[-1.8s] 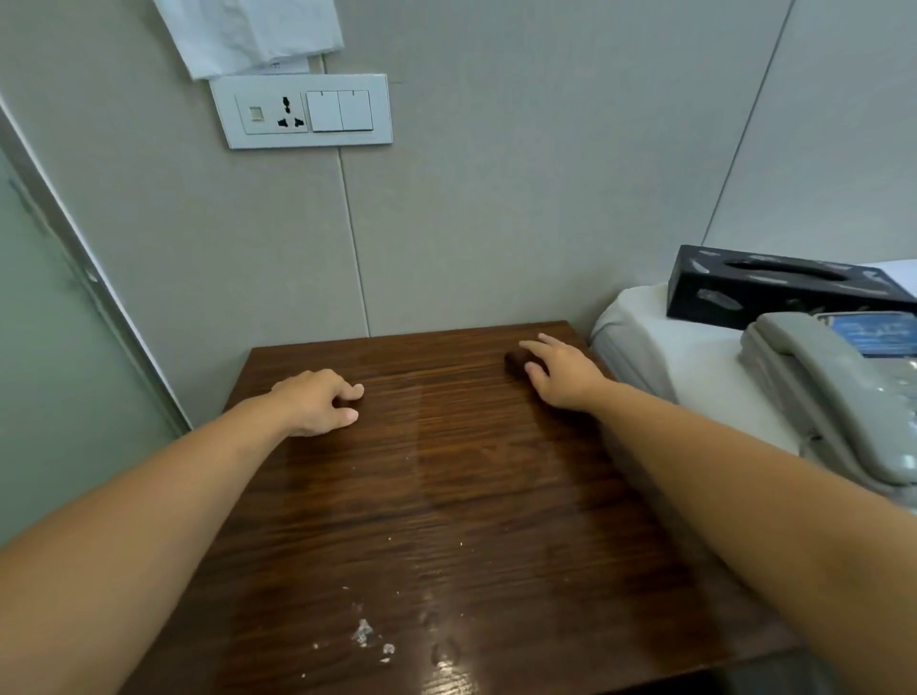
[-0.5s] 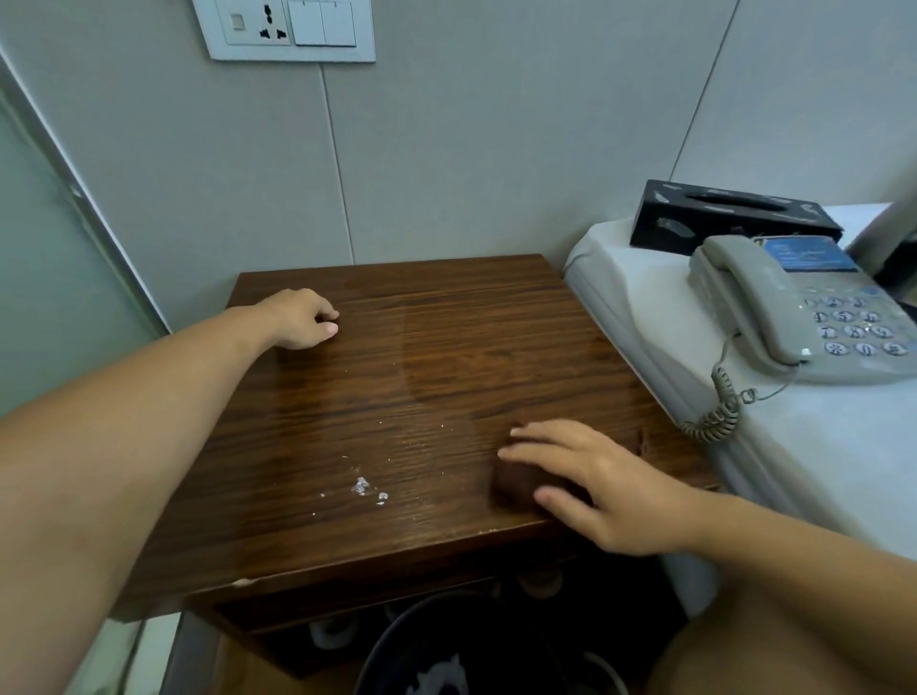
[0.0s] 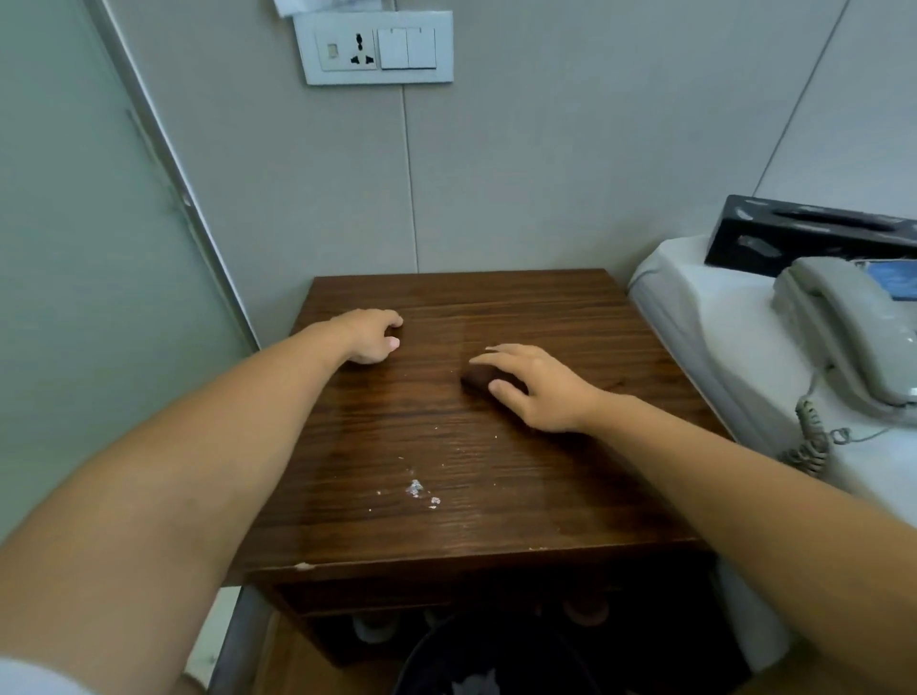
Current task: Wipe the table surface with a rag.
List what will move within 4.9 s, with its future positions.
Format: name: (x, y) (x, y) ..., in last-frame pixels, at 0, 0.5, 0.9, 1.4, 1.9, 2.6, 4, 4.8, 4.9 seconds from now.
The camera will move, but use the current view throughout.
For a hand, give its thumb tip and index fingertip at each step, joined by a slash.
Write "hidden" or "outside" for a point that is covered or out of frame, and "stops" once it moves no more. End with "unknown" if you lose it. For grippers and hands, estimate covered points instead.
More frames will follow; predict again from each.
dark brown rag: (484, 378) (518, 383) (509, 479) (445, 329) (444, 411) (415, 387) (404, 329) (435, 301) (435, 285)
left hand: (393, 339)/(396, 319) (393, 337)/(397, 314) (394, 336)/(398, 313) (395, 340)/(399, 317) (394, 339)/(397, 316) (394, 338)/(397, 315) (373, 340)/(376, 309) (318, 344)/(325, 320) (320, 348)/(327, 321)
right hand: (492, 381)/(475, 355) (522, 387)/(509, 356) (518, 489)/(485, 447) (449, 332)/(442, 311) (450, 416)/(425, 389) (420, 389)/(408, 359) (410, 334)/(394, 316) (431, 306)/(441, 290) (432, 287)/(447, 277)

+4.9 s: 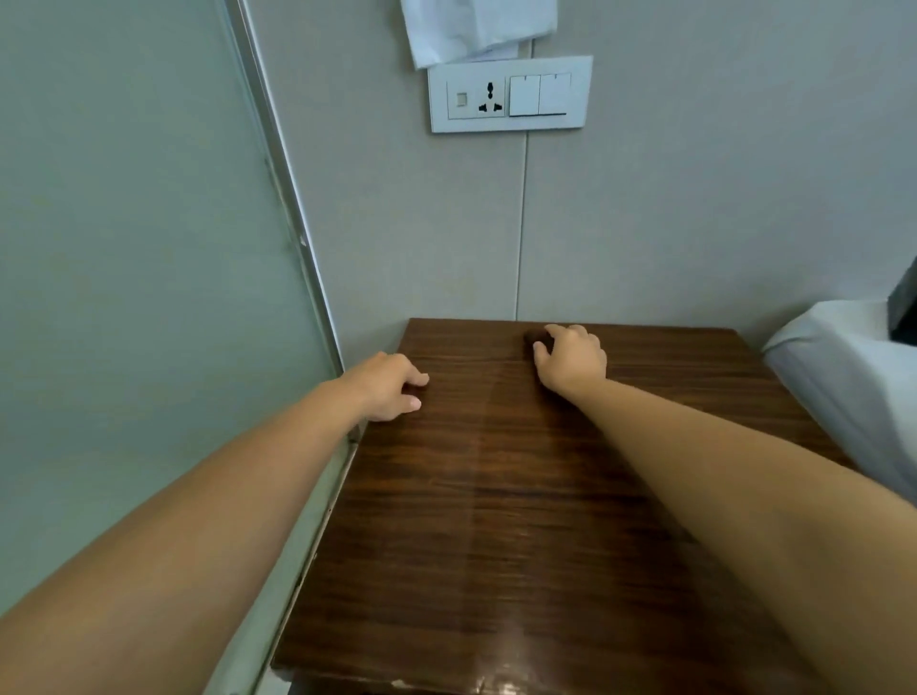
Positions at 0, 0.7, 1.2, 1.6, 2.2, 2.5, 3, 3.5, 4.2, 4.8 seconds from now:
dark brown rag: (539, 341) (522, 332) (448, 313) (406, 329) (453, 318) (428, 328) (456, 348) (440, 365) (386, 463) (439, 460)
left hand: (415, 401)/(422, 372) (419, 401)/(431, 375) (416, 403)/(425, 372) (417, 404)/(425, 375) (421, 401)/(420, 396) (419, 402)/(429, 385) (418, 403)/(425, 384) (394, 413)/(386, 364) (358, 398)/(373, 373) (372, 457)/(392, 407)
right hand: (537, 343)/(551, 333) (482, 339)/(525, 316) (450, 340)/(464, 325) (419, 334)/(410, 316) (444, 327)/(468, 325) (419, 337)/(428, 320) (456, 357)/(457, 331) (448, 369)/(443, 343) (395, 469)/(364, 446) (455, 464)/(427, 425)

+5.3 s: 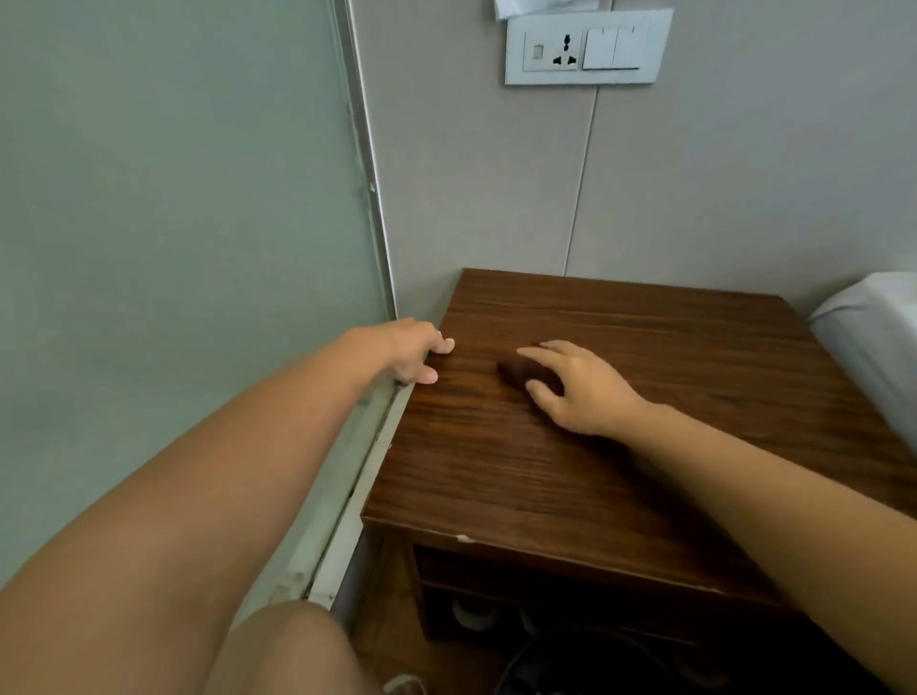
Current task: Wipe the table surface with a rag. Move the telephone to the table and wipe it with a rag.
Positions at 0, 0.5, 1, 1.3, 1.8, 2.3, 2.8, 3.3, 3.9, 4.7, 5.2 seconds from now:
dark brown rag: (526, 373) (477, 450) (391, 443) (451, 545) (579, 534) (739, 492) (829, 493) (900, 542) stops
grey telephone base with keypad: hidden hidden hidden hidden outside outside outside outside outside (790, 335) (653, 433)
grey telephone handset with coiled cord: hidden hidden hidden hidden outside outside outside outside outside (650, 314) (579, 412)
left hand: (431, 373)/(450, 336) (451, 397)/(477, 354) (451, 398)/(475, 356) (450, 398)/(475, 357) (530, 405)/(555, 365) (610, 441)/(636, 404) (758, 480)/(768, 453) outside outside (742, 479)/(626, 244) (612, 527)/(564, 364)
right hand: (523, 383)/(514, 345) (480, 458)/(454, 413) (396, 457)/(387, 426) (450, 546)/(409, 510) (584, 545)/(547, 484) (756, 500)/(722, 445) (857, 510)/(836, 446) outside outside (799, 402)/(863, 283) (648, 484)/(710, 414)

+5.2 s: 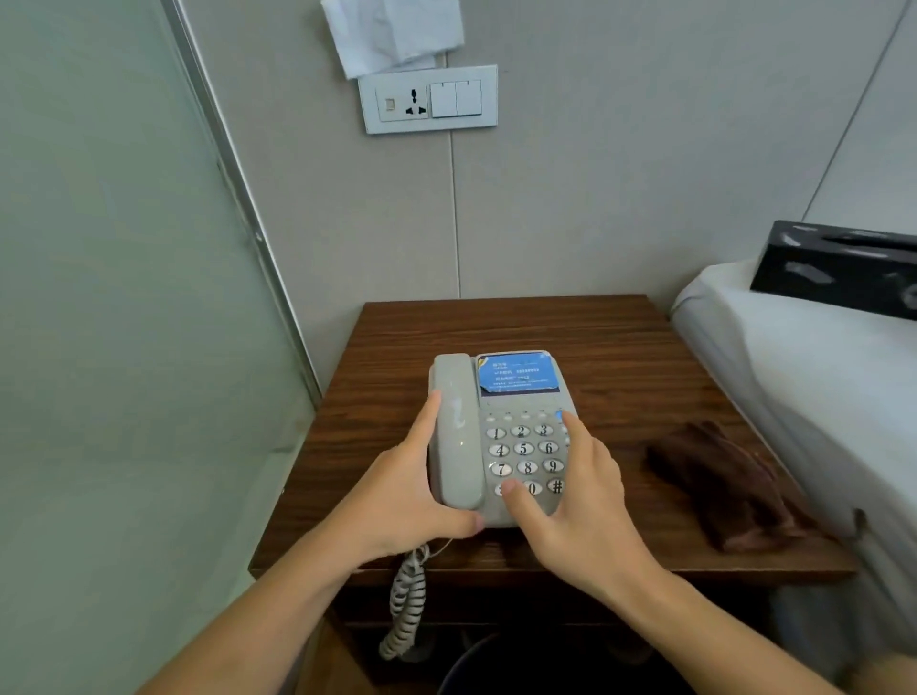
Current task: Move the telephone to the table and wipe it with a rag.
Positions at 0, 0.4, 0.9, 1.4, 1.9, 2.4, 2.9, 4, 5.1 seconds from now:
dark brown rag: (728, 484) (691, 461) (676, 456) (550, 368) (474, 419) (484, 435) (463, 372) (520, 337) (477, 323)
grey telephone handset with coiled cord: (457, 428) (458, 423) (458, 425) (456, 421) (454, 425) (458, 424) (457, 424) (412, 402) (435, 419)
left hand: (484, 531)/(435, 386) (492, 484)/(458, 366) (479, 483)/(446, 377) (508, 443)/(432, 402) (503, 456)/(436, 434) (497, 459)/(436, 429) (502, 456)/(437, 430) (414, 379)/(412, 380) (438, 391)/(449, 370)
right hand: (505, 485)/(562, 411) (681, 461)/(688, 404) (669, 479)/(670, 433) (542, 381)/(537, 336) (468, 436)/(449, 405) (473, 448)/(447, 421) (453, 378)/(437, 353) (506, 341)/(499, 301) (462, 327)/(460, 287)

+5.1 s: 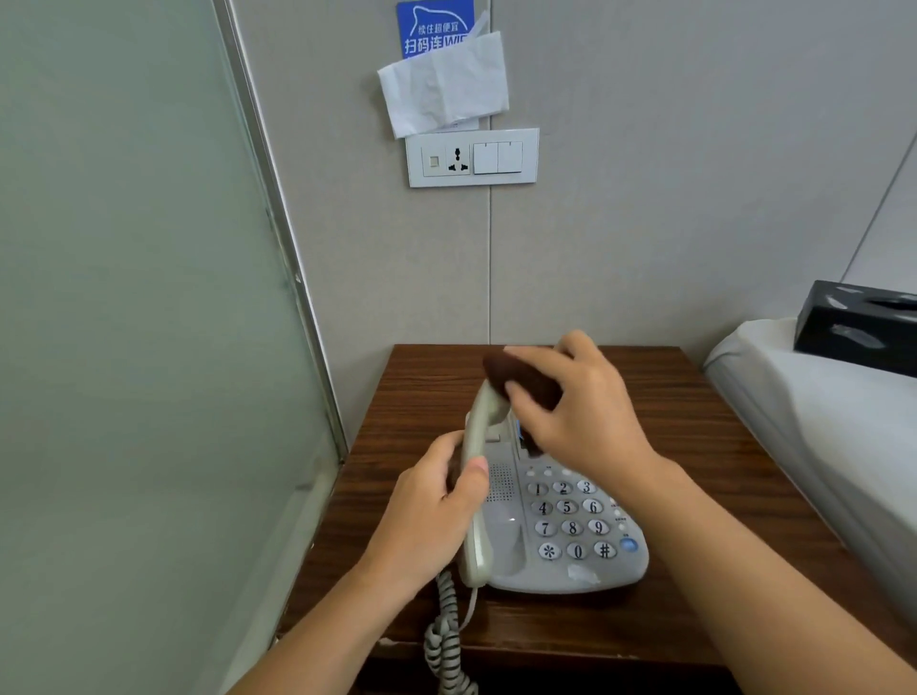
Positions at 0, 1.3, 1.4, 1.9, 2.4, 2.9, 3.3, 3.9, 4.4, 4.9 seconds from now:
dark brown rag: (523, 381) (535, 394) (524, 404) (468, 494) (485, 478) (482, 464) (475, 462) (568, 402) (527, 462) (499, 491)
grey telephone handset with coiled cord: (476, 477) (440, 447) (440, 445) (441, 457) (449, 451) (447, 438) (439, 440) (415, 438) (385, 468) (385, 473)
left hand: (484, 452)/(494, 429) (428, 442)/(422, 390) (430, 443)/(419, 388) (423, 413)/(446, 397) (497, 538)/(436, 387) (472, 511)/(432, 376) (470, 512)/(425, 374) (443, 507)/(403, 370) (403, 498)/(398, 409) (452, 473)/(440, 478)
right hand: (509, 385)/(507, 345) (521, 397)/(524, 354) (511, 406)/(513, 361) (456, 517)/(425, 475) (476, 493)/(448, 449) (473, 480)/(444, 441) (467, 478)/(435, 443) (557, 409)/(545, 373) (518, 477)/(500, 445) (484, 500)/(461, 469)

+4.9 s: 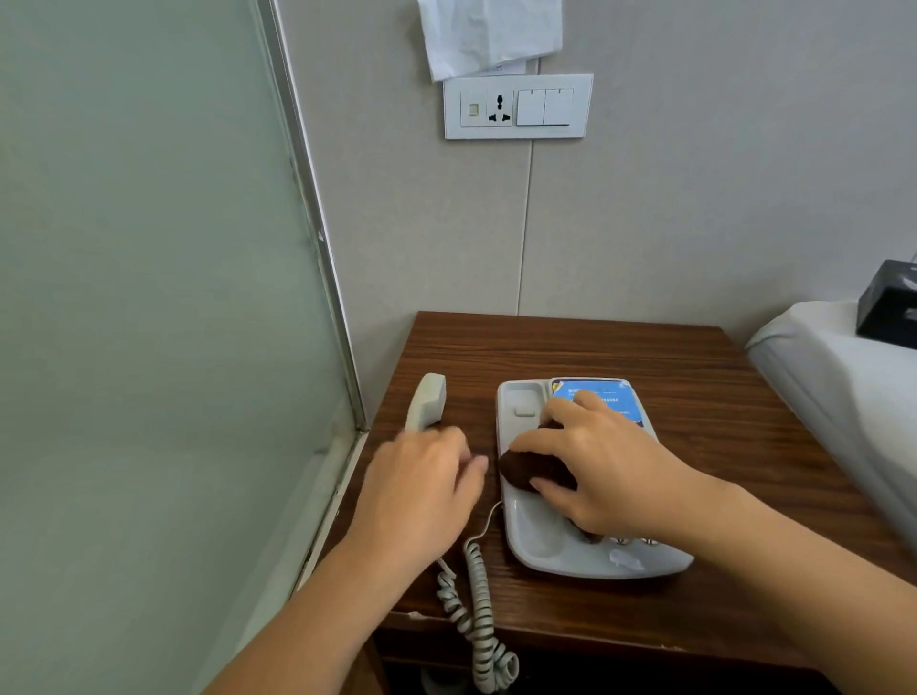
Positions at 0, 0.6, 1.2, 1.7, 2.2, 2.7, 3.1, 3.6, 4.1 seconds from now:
dark brown rag: (539, 470) (531, 456) (572, 474) (664, 577) (690, 577) (687, 567) (699, 565) (725, 546) (735, 493)
grey telephone base with keypad: (589, 476) (587, 477) (597, 478) (601, 480) (602, 480) (600, 479) (600, 481) (601, 480) (606, 469)
left hand: (490, 448)/(475, 453) (551, 562)/(553, 505) (554, 561)/(563, 507) (591, 576)/(601, 470) (589, 580)/(600, 471) (591, 577)/(601, 469) (591, 579)/(602, 472) (586, 577)/(597, 469) (680, 583)/(662, 450)
right hand: (522, 479)/(497, 445) (528, 472)/(497, 454) (560, 482)/(531, 458) (661, 623)/(632, 575) (682, 609)/(674, 575) (684, 599)/(682, 569) (696, 598)/(692, 572) (709, 561)/(695, 525) (715, 498)/(711, 455)

